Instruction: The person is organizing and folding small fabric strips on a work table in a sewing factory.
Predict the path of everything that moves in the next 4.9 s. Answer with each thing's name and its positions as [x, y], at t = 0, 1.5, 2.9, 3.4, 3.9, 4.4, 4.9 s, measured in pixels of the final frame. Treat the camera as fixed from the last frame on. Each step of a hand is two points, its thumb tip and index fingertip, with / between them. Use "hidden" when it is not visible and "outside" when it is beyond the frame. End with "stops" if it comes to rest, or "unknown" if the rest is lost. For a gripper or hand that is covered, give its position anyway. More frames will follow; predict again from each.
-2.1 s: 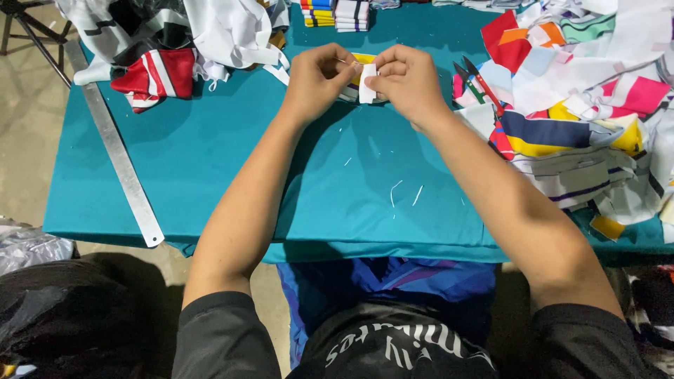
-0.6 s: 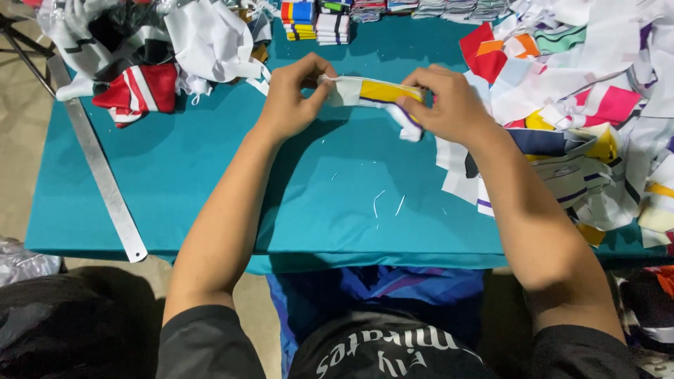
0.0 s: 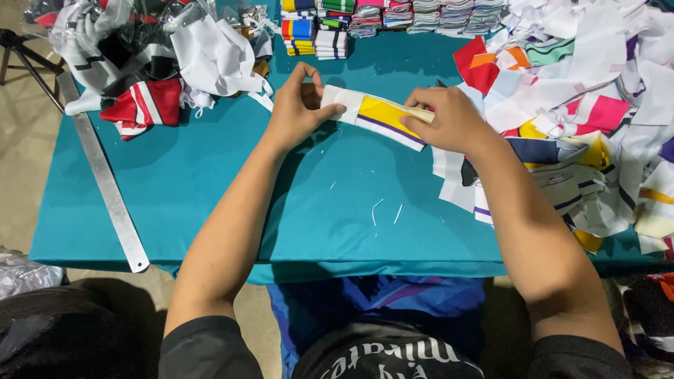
yellow and white fabric strip with purple stripe: [377, 116] [375, 108] [368, 111] [370, 102] [377, 98] stops
left hand: [346, 109]/[326, 88] [324, 97]/[335, 95] [315, 93]/[324, 90] [308, 88]/[319, 80] [321, 93]/[323, 88] stops
right hand: [405, 117]/[405, 115] [409, 121]/[399, 103] [401, 132]/[412, 125] [421, 107]/[419, 110] [435, 102]/[431, 96] [432, 106]/[430, 101] [435, 104]/[429, 86]

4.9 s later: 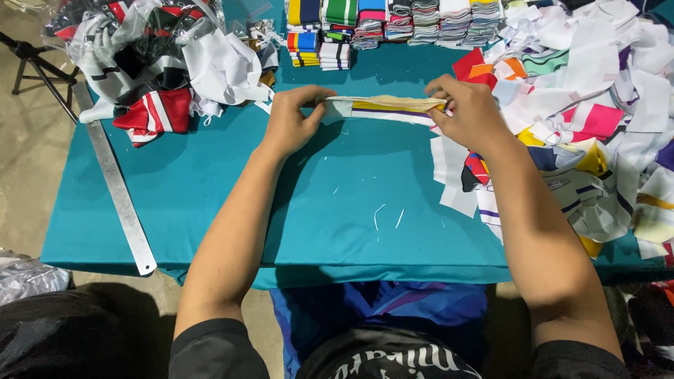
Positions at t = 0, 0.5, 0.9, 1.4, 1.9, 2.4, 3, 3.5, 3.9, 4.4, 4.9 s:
yellow and white fabric strip with purple stripe: [382, 107] [381, 107] [381, 107] [386, 110] [389, 118] [358, 147] [388, 131] [388, 133] [389, 135] [388, 126] [386, 125]
left hand: [324, 103]/[337, 91] [326, 109]/[339, 96] [326, 109]/[340, 103] [338, 114]/[338, 104] [349, 127]/[357, 132] [362, 137]/[359, 139] [371, 141]/[376, 138] [370, 141]/[376, 139] [370, 139]/[375, 140] [364, 134]/[369, 134] [367, 132]/[367, 125]
right hand: [436, 111]/[429, 94] [434, 102]/[425, 98] [434, 100]/[427, 97] [450, 95]/[435, 93] [426, 105]/[424, 98] [374, 133]/[361, 121] [403, 129]/[394, 125] [397, 134]/[386, 130] [393, 139]/[388, 134] [409, 127]/[404, 124] [408, 124]/[404, 121]

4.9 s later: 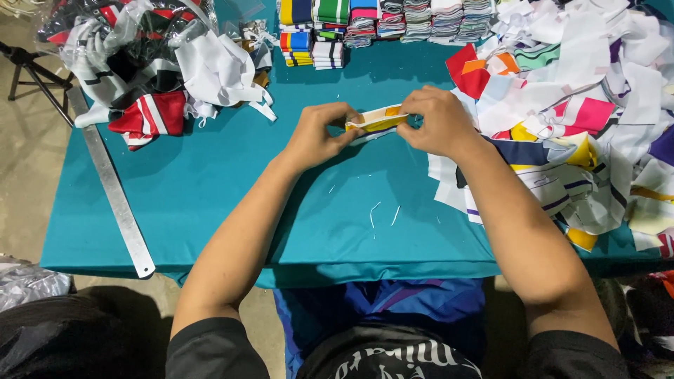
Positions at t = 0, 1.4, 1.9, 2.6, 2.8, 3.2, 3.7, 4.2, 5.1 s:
yellow and white fabric strip with purple stripe: [378, 122] [374, 130] [380, 137] [395, 175] [396, 177] [405, 177] stops
left hand: [360, 130]/[360, 123] [366, 131]/[360, 131] [370, 149]/[358, 153] [313, 174]/[323, 141] [318, 200]/[320, 197] [414, 245]/[409, 231] [421, 251]/[414, 215] [420, 257]/[387, 222] [420, 219]/[394, 218]
right hand: [401, 121]/[397, 118] [386, 124]/[381, 123] [390, 123]/[389, 128] [412, 174]/[406, 166] [409, 175]/[403, 164] [380, 194]/[389, 179] [358, 217]/[355, 187] [377, 153]/[399, 194] [429, 183]/[401, 196]

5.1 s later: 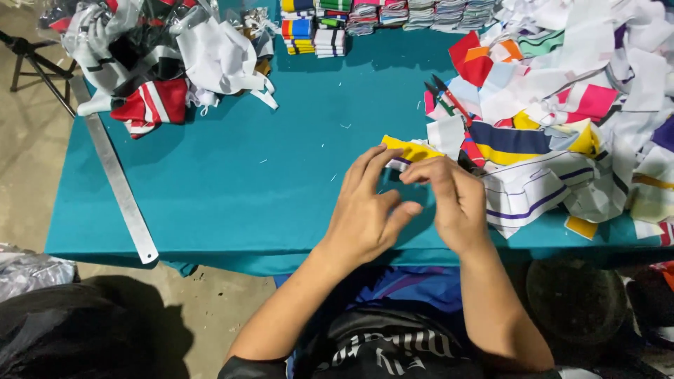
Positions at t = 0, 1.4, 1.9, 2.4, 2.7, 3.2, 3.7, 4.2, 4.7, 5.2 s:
left hand: [423, 203]/[397, 204] [419, 195]/[422, 197] [384, 164]/[354, 125] [344, 138]/[334, 173] [313, 127]/[315, 161] [357, 155]/[366, 152] [317, 147]/[320, 173] [289, 145]/[296, 178] [364, 171]/[370, 150] [397, 189]/[405, 173]
right hand: [432, 167]/[404, 181] [368, 217]/[368, 219] [364, 201]/[365, 179] [361, 215]/[356, 195] [382, 177]/[355, 151] [361, 200]/[390, 129] [302, 264]/[287, 211] [419, 175]/[405, 120] [381, 183]/[377, 163] [436, 186]/[425, 175]

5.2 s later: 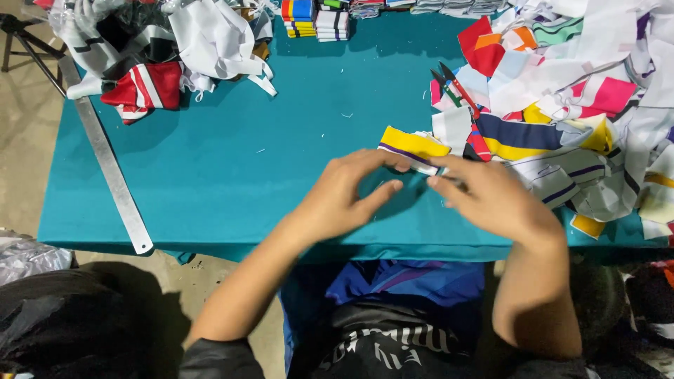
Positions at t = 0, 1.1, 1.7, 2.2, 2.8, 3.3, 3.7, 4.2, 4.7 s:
yellow and white fabric strip with purple stripe: [413, 148] [376, 98] [375, 109] [378, 108] [383, 104] [385, 105] stops
left hand: [400, 184]/[409, 167] [373, 110]/[373, 83] [377, 119]/[383, 82] [374, 112]/[380, 101] [369, 114]/[376, 84] [370, 113]/[368, 102] [372, 118]/[371, 107] [374, 112]/[374, 107] [370, 109]/[379, 104]
right hand: [440, 180]/[429, 168] [385, 106]/[374, 81] [379, 114]/[380, 73] [398, 99]/[387, 92] [403, 105]/[392, 95] [404, 100]/[392, 95] stops

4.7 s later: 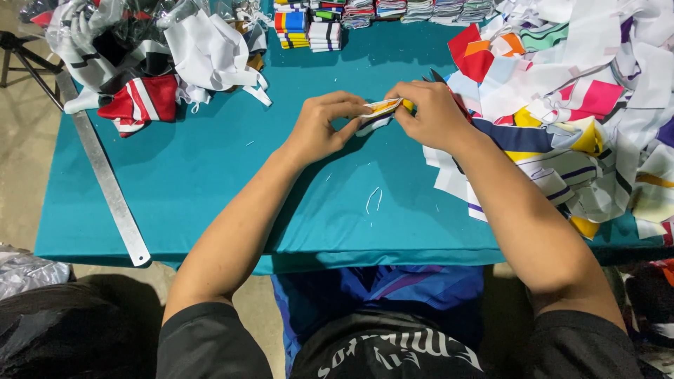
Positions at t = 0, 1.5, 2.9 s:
left hand: [363, 115]/[372, 111] [361, 119]/[371, 93] [360, 116]/[368, 109]

